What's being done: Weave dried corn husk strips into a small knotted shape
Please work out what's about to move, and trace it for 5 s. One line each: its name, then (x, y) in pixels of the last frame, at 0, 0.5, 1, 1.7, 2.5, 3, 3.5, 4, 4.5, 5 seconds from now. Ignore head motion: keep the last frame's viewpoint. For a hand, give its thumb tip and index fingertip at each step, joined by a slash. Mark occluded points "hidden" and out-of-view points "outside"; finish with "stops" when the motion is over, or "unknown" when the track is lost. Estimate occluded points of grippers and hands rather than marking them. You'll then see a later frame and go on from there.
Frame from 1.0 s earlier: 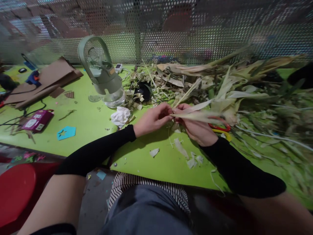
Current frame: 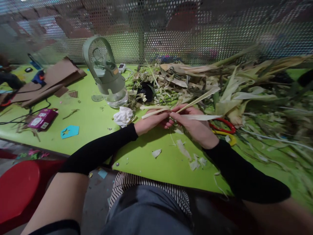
knotted corn husk strips: (171, 113) (173, 111) (173, 111) (174, 111) (176, 113) (176, 111) (172, 111) (173, 111) (175, 118) (177, 111)
left hand: (171, 112)/(173, 117) (172, 115)/(171, 119) (174, 116)/(174, 116) (173, 110)/(172, 109) (178, 115)/(176, 112) (171, 111)/(174, 108) (172, 113)/(174, 109) (178, 113)/(175, 116) (184, 127)/(176, 125) (175, 109)/(171, 107)
right hand: (168, 112)/(172, 111) (166, 116)/(170, 111) (169, 112)/(171, 111) (174, 107)/(177, 107) (172, 108)/(176, 114) (176, 109)/(178, 105) (171, 113)/(174, 117) (173, 106)/(172, 111) (170, 110)/(174, 118) (176, 102)/(183, 110)

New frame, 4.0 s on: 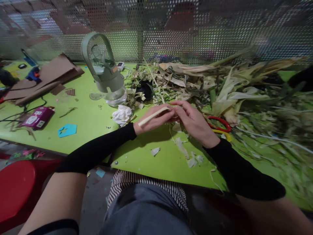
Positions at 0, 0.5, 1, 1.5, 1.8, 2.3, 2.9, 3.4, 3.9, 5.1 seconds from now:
knotted corn husk strips: (172, 110) (174, 117) (176, 110) (176, 110) (171, 110) (172, 110) (174, 108) (173, 108) (172, 103) (177, 110)
left hand: (177, 112)/(173, 115) (183, 125)/(175, 123) (174, 108)/(170, 105) (172, 109)/(171, 112) (169, 108)/(168, 111) (171, 113)/(168, 110) (174, 109)/(172, 109) (172, 107)/(169, 108) (166, 102)/(166, 104) (175, 109)/(170, 110)
right hand: (172, 105)/(171, 109) (169, 108)/(173, 116) (175, 101)/(182, 108) (176, 104)/(180, 104) (170, 114)/(166, 106) (170, 116)/(167, 117) (176, 108)/(174, 108) (172, 109)/(175, 108) (170, 109)/(172, 101) (177, 103)/(182, 107)

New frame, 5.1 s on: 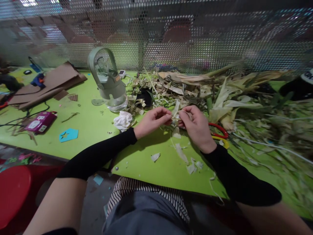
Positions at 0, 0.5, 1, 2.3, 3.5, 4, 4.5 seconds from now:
knotted corn husk strips: (176, 117) (175, 116) (171, 114) (168, 115) (175, 127) (174, 126) (172, 118)
left hand: (174, 116)/(169, 116) (174, 115)/(166, 115) (167, 115)/(164, 116) (169, 113)/(164, 116) (177, 127)/(169, 129) (178, 125)/(168, 127) (170, 124)/(169, 121)
right hand: (176, 111)/(181, 114) (170, 114)/(175, 115) (181, 115)/(179, 106) (169, 118)/(172, 121) (191, 106)/(180, 104) (172, 116)/(176, 121) (172, 118)/(174, 118)

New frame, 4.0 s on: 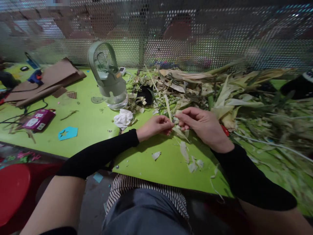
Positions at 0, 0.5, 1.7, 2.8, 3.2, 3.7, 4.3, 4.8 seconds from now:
knotted corn husk strips: (176, 124) (173, 116) (174, 118) (173, 118) (176, 118) (173, 118) stops
left hand: (179, 123)/(169, 126) (171, 122)/(170, 119) (176, 120)/(172, 121) (172, 114)/(168, 115) (174, 117)/(169, 118) (171, 113)/(167, 115) (172, 116)/(166, 118) (171, 117)/(168, 117)
right hand: (174, 115)/(178, 119) (174, 116)/(175, 116) (170, 118)/(173, 122) (174, 113)/(174, 117) (172, 118)/(173, 113) (174, 115)/(174, 117) (172, 119)/(173, 122) (172, 116)/(173, 118)

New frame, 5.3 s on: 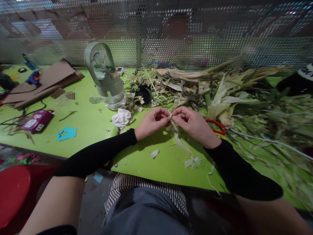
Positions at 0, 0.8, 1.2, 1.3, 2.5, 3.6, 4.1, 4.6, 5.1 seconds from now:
knotted corn husk strips: (172, 118) (171, 122) (171, 117) (172, 117) (171, 122) (169, 115) (168, 114) (170, 109) (170, 119)
left hand: (171, 118)/(167, 116) (173, 120)/(167, 118) (167, 115)/(163, 115) (168, 116)/(164, 116) (168, 120)/(163, 118) (160, 109)/(156, 110) (164, 113)/(161, 114) (154, 108)/(151, 110) (167, 117)/(167, 118)
right hand: (170, 117)/(173, 117) (166, 118)/(172, 119) (165, 121)/(167, 117) (166, 120)/(167, 116) (171, 115)/(173, 117) (170, 111)/(170, 112) (172, 111)/(171, 112) (184, 103)/(182, 102) (172, 112)/(172, 109)

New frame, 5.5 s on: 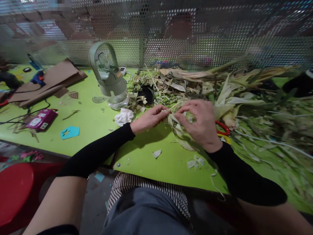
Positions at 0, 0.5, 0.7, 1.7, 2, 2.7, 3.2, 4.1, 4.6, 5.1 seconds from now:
knotted corn husk strips: (172, 117) (171, 114) (171, 113) (169, 111) (166, 112) (169, 111) (172, 113) (174, 113) (171, 116) (170, 114)
left hand: (170, 111)/(167, 115) (170, 117)/(167, 119) (170, 115)/(165, 117) (167, 110)/(168, 111) (164, 111)/(171, 110) (165, 112)/(169, 107) (173, 114)/(169, 118) unknown
right hand: (172, 112)/(177, 116) (172, 111)/(175, 120) (172, 110)/(176, 119) (167, 117)/(171, 124) (165, 122)/(168, 125) (166, 116)/(170, 115) (172, 113)/(175, 115) (179, 104)/(178, 116) (171, 110)/(174, 116) (170, 115)/(172, 121)

